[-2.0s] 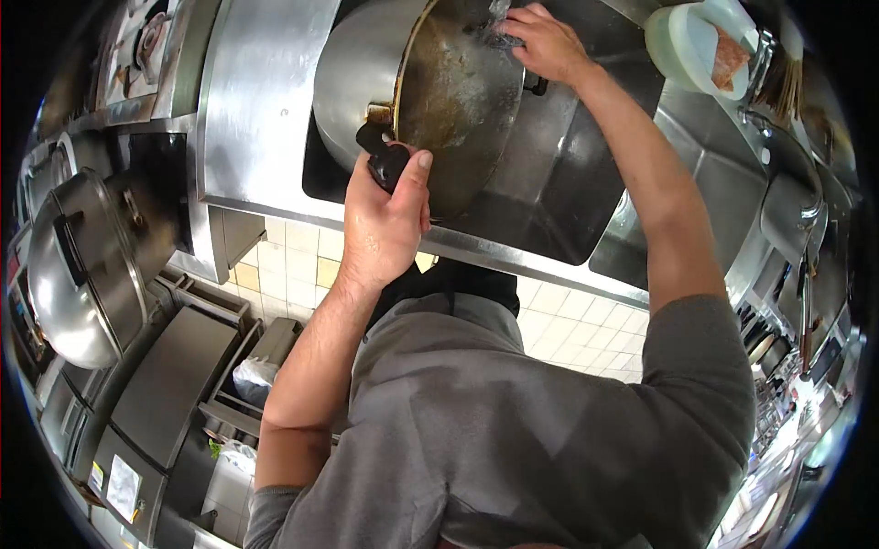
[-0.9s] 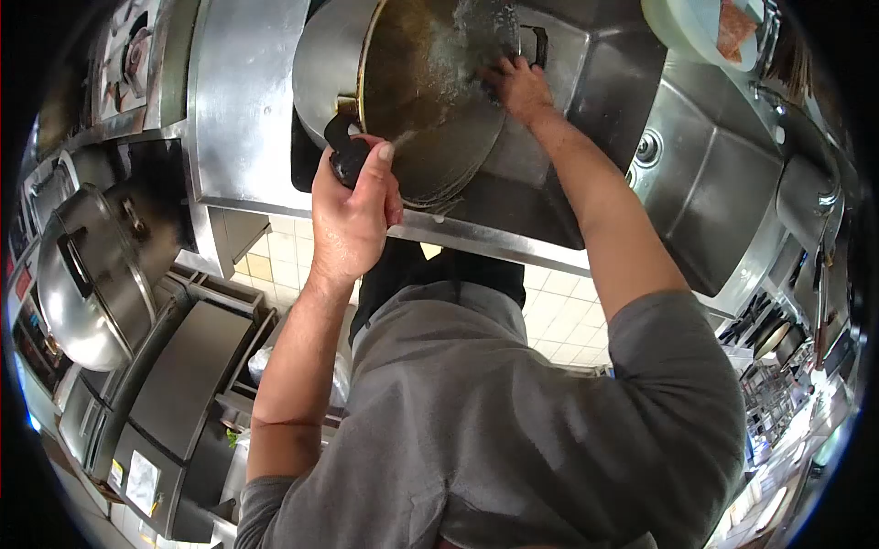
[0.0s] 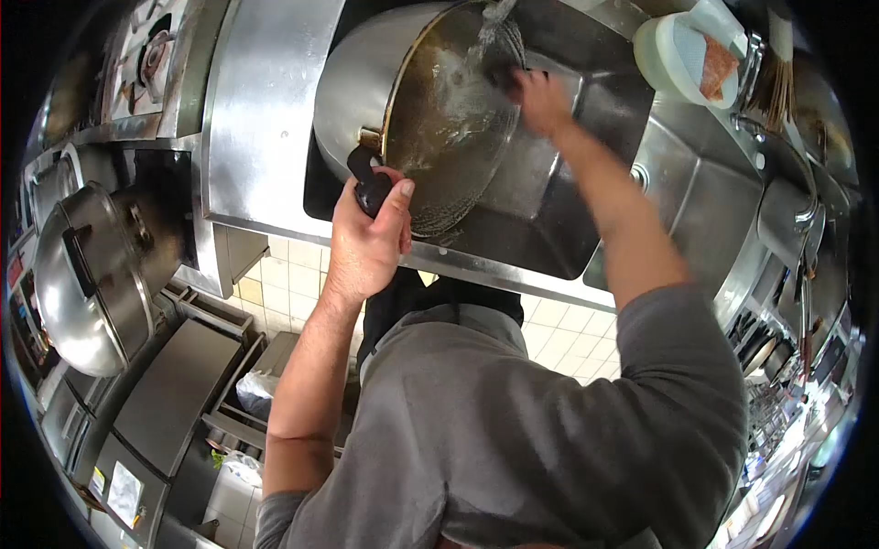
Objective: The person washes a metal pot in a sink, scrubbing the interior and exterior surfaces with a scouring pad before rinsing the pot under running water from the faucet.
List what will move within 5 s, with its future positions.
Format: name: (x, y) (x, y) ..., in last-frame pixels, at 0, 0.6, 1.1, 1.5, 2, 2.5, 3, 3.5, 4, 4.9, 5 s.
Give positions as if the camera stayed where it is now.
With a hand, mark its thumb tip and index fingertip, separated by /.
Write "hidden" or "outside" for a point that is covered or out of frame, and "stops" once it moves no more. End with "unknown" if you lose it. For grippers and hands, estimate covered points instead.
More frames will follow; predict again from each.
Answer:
large metal pot with black handles: (419, 115) (436, 104) (427, 105) (438, 109) (444, 105) (443, 93) (465, 112) (482, 130) (452, 126) (477, 136) (473, 136)
steel wool scouring pad: (505, 78) (515, 127) (506, 20) (474, 2) (485, 17) (492, 31) (671, 75) (737, 54) stops
left hand: (406, 176)/(404, 182) (416, 182)/(408, 185) (420, 188)/(413, 190) (421, 190)/(417, 193) (418, 188)/(415, 186) (423, 198)/(419, 192) (439, 159)/(431, 188) (368, 50)/(391, 93) (325, 80)/(348, 114) (349, 70)/(372, 105) (349, 71)/(371, 105)
right hand: (509, 90)/(508, 77) (507, 126)/(534, 118) (501, 27)/(537, 11) (490, 13)/outside (495, 16)/(511, 4) (492, 35)/(499, 28) (694, 88)/(717, 81) (480, 36)/(470, 33) (482, 10)/(469, 10) (648, 10)/(623, 13) (600, 18)/(587, 23)

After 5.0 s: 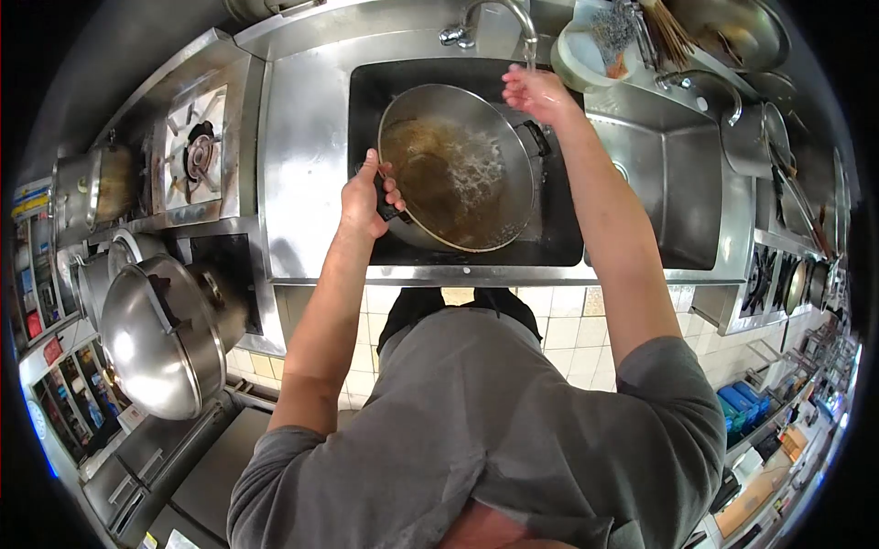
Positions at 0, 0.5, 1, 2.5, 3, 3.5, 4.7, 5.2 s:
large metal pot with black handles: (456, 169) (462, 171) (467, 154) (455, 143) (467, 142) (472, 143) (454, 140) (463, 142)
curved chrome faucet spout: (508, 5) (508, 5) (476, 35) (460, 16) stops
left hand: (370, 146)/(389, 165) (398, 144)/(404, 164) (418, 193)/(411, 184) (380, 148)/(372, 148) (366, 169)/(363, 171) (365, 174)/(363, 171) (366, 181)/(362, 180) (370, 180)/(366, 183)
right hand: (512, 61)/(506, 69) (518, 28)/(504, 46) (442, 34)/(451, 60) (433, 80)/(440, 91) (670, 183)/(629, 169) (822, 312)/(797, 337) (431, 56)/(431, 66) (440, 57)/(446, 66)

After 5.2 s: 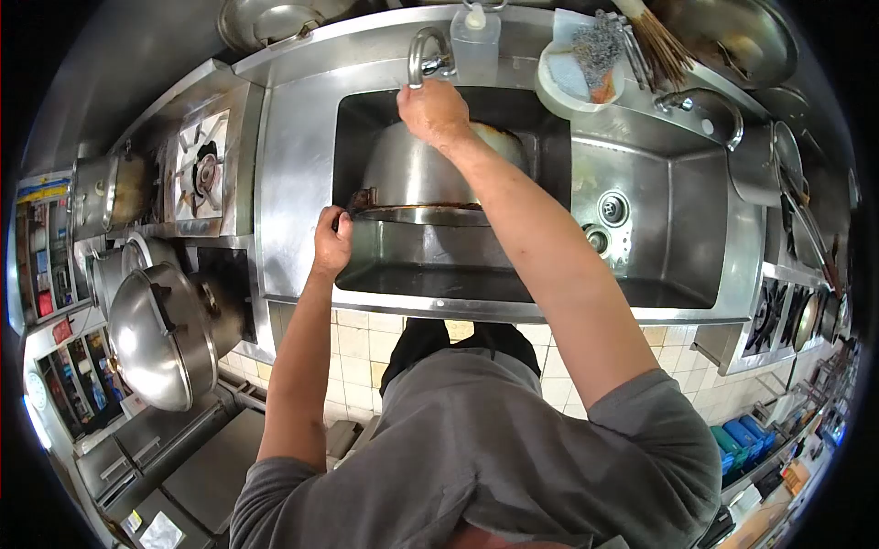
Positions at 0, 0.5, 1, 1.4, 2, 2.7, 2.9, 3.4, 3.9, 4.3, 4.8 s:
large metal pot with black handles: (439, 174) (448, 173) (455, 171) (454, 171) (430, 174) (433, 187) (435, 184) (417, 200) (428, 210) (462, 208) (394, 237)
left hand: (347, 212)/(344, 213) (346, 213)/(344, 213) (349, 212)/(349, 214) (348, 213)/(348, 213) (349, 204)/(346, 211) (391, 126)/(385, 128) (379, 131)/(373, 124) (370, 140)/(355, 116) (433, 95)/(437, 97) (378, 170)/(362, 151) (234, 137)/(229, 121)
right hand: (404, 92)/(413, 100) (629, 223)/(629, 223) (738, 364)/(622, 312) (716, 520)/(698, 543) (416, 106)/(419, 115) (366, 80)/(371, 103) (358, 90)/(357, 103) (357, 140)/(362, 125) (443, 125)/(464, 127) (591, 132)/(580, 159) (563, 185)/(552, 192)

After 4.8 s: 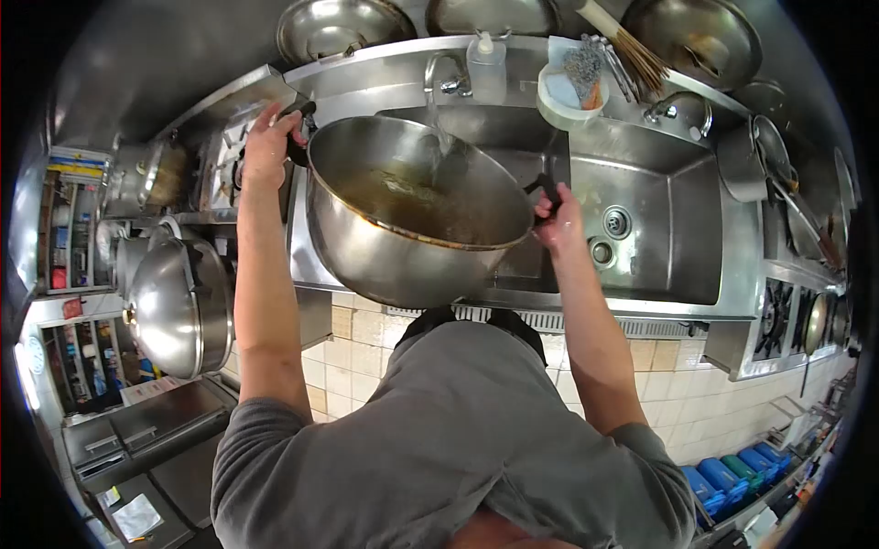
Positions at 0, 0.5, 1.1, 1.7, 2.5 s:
large metal pot with black handles: (416, 209) (436, 180) (455, 156) (465, 180) (411, 190)
left hand: (300, 110)/(292, 103) (417, 142)/(408, 135) (426, 222)/(420, 204) (464, 274)/(454, 262) (270, 175)/(287, 191)
right hand: (560, 180)/(551, 185) (518, 186)/(508, 197) (436, 170)/(433, 173) (449, 230)/(444, 232) (543, 167)/(564, 161)

